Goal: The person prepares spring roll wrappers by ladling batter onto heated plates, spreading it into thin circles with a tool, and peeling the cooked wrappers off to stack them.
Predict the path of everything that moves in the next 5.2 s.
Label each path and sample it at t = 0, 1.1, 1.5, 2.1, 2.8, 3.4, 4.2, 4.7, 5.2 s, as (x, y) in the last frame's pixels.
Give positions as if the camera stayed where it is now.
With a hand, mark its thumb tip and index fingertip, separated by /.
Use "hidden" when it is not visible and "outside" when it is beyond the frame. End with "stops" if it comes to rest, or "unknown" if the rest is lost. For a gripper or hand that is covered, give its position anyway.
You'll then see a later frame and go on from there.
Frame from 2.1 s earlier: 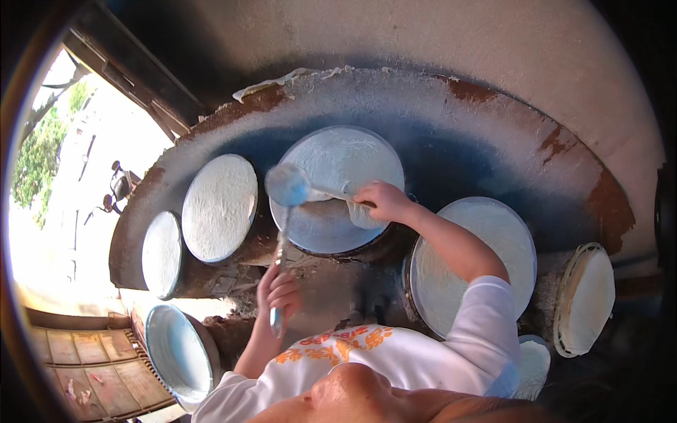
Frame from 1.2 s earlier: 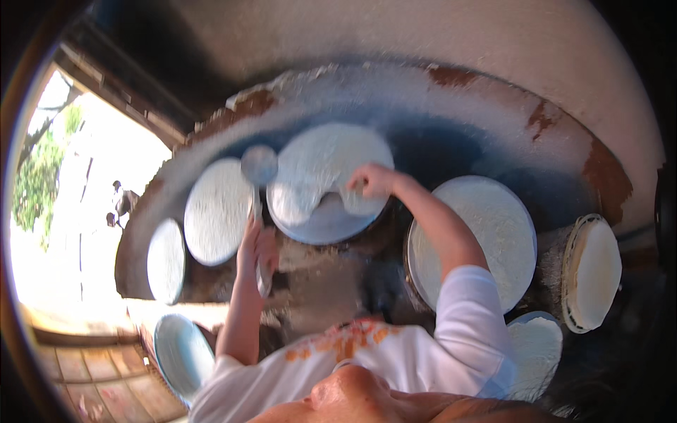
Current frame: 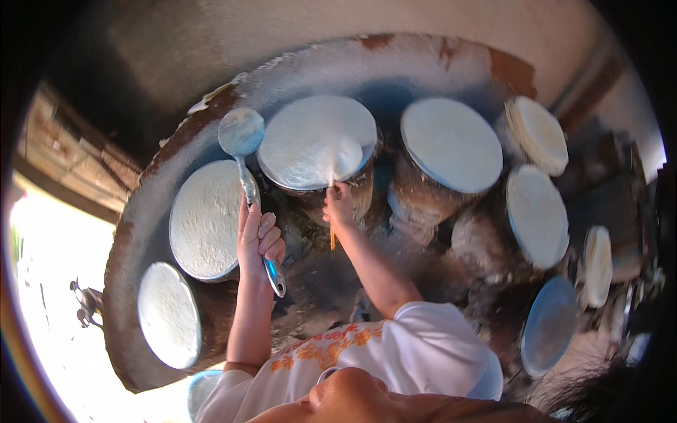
metal ladle with blue-accented handle: (249, 188) (304, 140) (300, 189) (569, 328) (561, 347) (564, 310) (562, 281) (545, 300) (525, 326)
long flat wooden spreader: (332, 196) (347, 159) (291, 171) (501, 325) (548, 360) (549, 347) (564, 318) (562, 316) (551, 326)
left hand: (252, 209)/(251, 189) (301, 139)/(297, 150) (298, 183)/(296, 191) (556, 321)/(540, 344) (559, 349)/(561, 347) (556, 315)/(563, 308) (544, 296)/(552, 285) (525, 319)/(536, 305) (505, 346)/(514, 333)
right hand: (328, 188)/(330, 186) (379, 184)/(377, 182) (331, 207)/(327, 194) (475, 351)/(488, 341) (522, 362)/(531, 365) (521, 355)/(532, 353) (541, 345)/(547, 337) (548, 351)/(551, 342) (546, 354)/(548, 348)

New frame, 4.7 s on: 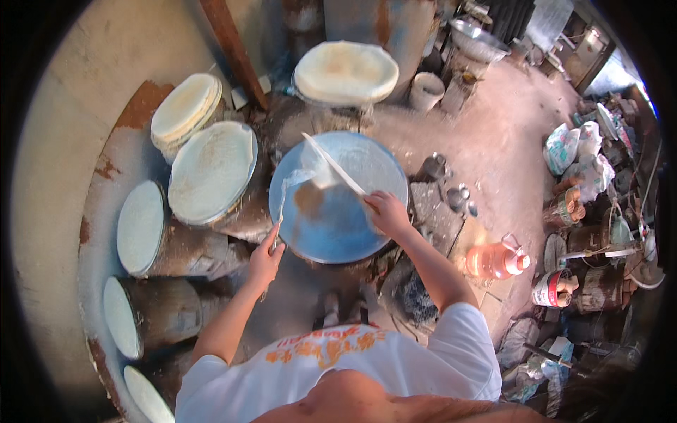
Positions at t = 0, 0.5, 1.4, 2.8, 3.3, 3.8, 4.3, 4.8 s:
metal ladle with blue-accented handle: (282, 206) (298, 244) (277, 272) (204, 246) (277, 226) (288, 194) (286, 202) (288, 240)
long flat wooden spreader: (341, 173) (332, 203) (345, 226) (353, 264) (368, 214) (387, 233) (342, 237) (338, 222)
left hand: (285, 245)/(278, 223) (287, 291)/(284, 272) (276, 303)/(267, 282) (210, 270)/(213, 241) (276, 256)/(282, 225) (282, 205)/(295, 196) (290, 201)/(288, 202) (280, 237)/(273, 248)
right hand: (380, 210)/(371, 200) (377, 218)/(370, 212) (406, 241)/(391, 231) (348, 290)/(353, 278) (374, 249)/(377, 235) (381, 288)/(387, 274) (352, 288)/(355, 274) (340, 272)/(348, 260)

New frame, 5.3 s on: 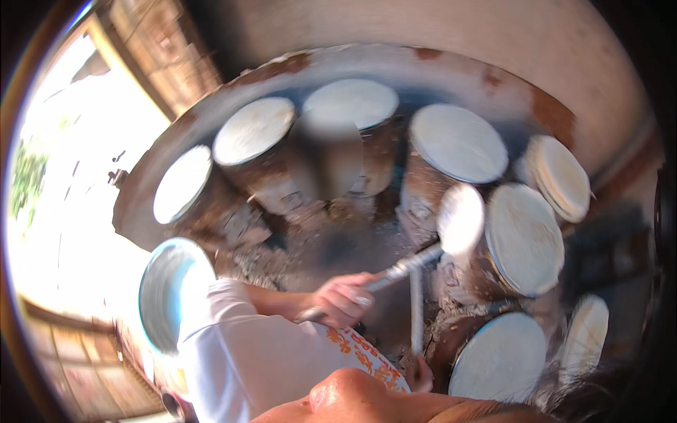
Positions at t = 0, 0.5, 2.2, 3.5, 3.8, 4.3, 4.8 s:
metal ladle with blue-accented handle: (402, 269) (173, 267) (197, 269) stops
long flat wooden spreader: (417, 317) (288, 219) (211, 115) (569, 252) (565, 256) (581, 314) (576, 299)
thin round spring roll wrapper: (183, 184) (183, 184) (162, 168) (527, 230) (529, 228) (578, 217) (567, 159)
left hand: (368, 269)/(347, 284) (178, 273)/(178, 281) (159, 200)/(156, 201) (485, 246)/(493, 244) (489, 242)/(498, 238) (564, 194)/(564, 188) (541, 125)/(539, 125)
right hand: (411, 366)/(419, 359) (317, 250)/(319, 237) (224, 142)/(232, 140) (532, 278)/(535, 283) (528, 282)/(530, 289) (548, 319)/(545, 330) (542, 299)/(541, 307)

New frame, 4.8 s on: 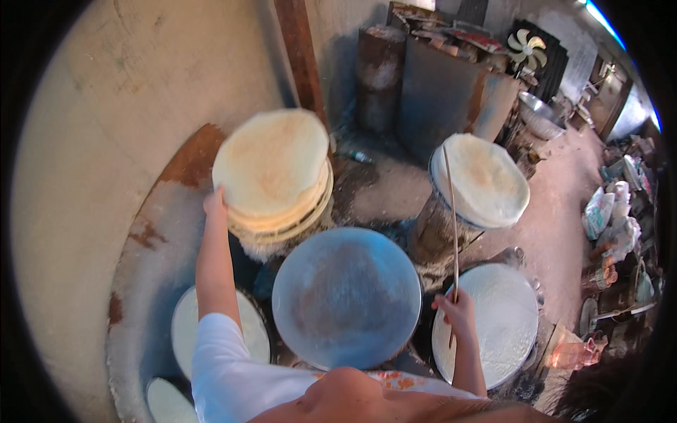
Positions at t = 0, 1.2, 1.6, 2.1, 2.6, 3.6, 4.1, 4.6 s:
long flat wooden spreader: (455, 238) outside outside outside outside outside outside (133, 390)
thin round spring roll wrapper: (271, 162) (259, 205) stops
left hand: (222, 183)/(221, 182) outside outside outside unknown
right hand: (438, 297)/(448, 301) outside outside outside outside outside outside outside/(179, 418)

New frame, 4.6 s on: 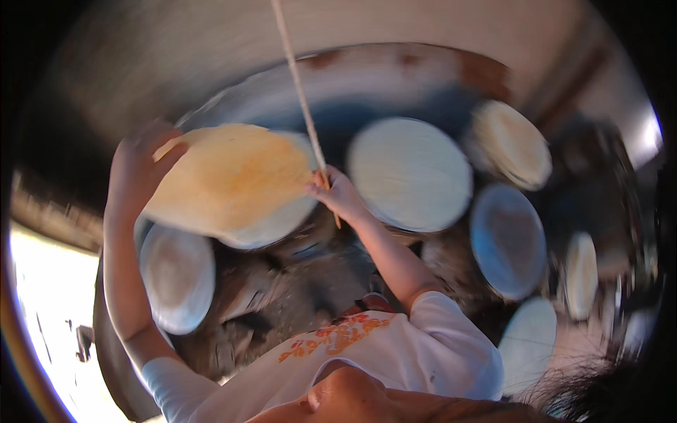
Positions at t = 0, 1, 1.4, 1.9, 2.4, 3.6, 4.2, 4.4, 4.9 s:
metal ladle with blue-accented handle: hidden hidden hidden hidden outside hidden outside outside (160, 310)
long flat wooden spreader: (307, 114) (546, 138) (523, 191) (225, 318) hidden hidden outside (159, 400) (230, 293)
thin round spring roll wrapper: (231, 178) (507, 133) stops
left hand: (177, 149)/(173, 135) (469, 133)/(472, 124) (331, 288)/(322, 280) (218, 393)/(217, 388) outside unknown
right hand: (305, 186)/(319, 185) (527, 160)/(529, 163) (518, 196)/(514, 201) (279, 340)/(287, 337) (231, 410)/(232, 406) outside outside (193, 412)/(187, 407) (239, 322)/(242, 304)

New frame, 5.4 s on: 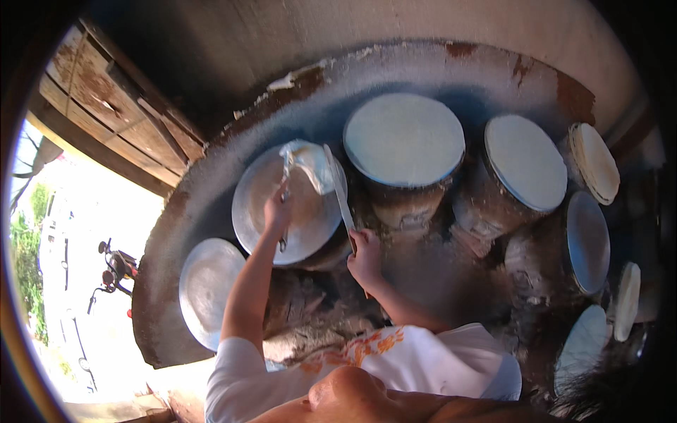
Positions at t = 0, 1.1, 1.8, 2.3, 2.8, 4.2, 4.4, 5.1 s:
metal ladle with blue-accented handle: (286, 185) (240, 211) (257, 223) (270, 247) (264, 261) (224, 307) (221, 326) (247, 288)
long flat wooden spreader: (345, 211) (307, 185) (279, 186) (273, 194) (277, 210) (268, 266) (301, 273) (353, 218)
left hand: (291, 197)/(286, 180) (240, 219)/(239, 205) (256, 237)/(266, 250) (271, 256)/(274, 256) (266, 271)/(266, 263) (220, 308)/(227, 325) (221, 327)/(229, 345) (247, 299)/(242, 288)
right hand: (354, 250)/(352, 232) (320, 214)/(314, 203) (313, 198)/(301, 197) (311, 196)/(301, 197) (316, 194)/(308, 198) (278, 273)/(279, 268) (306, 284)/(308, 278) (360, 229)/(356, 227)

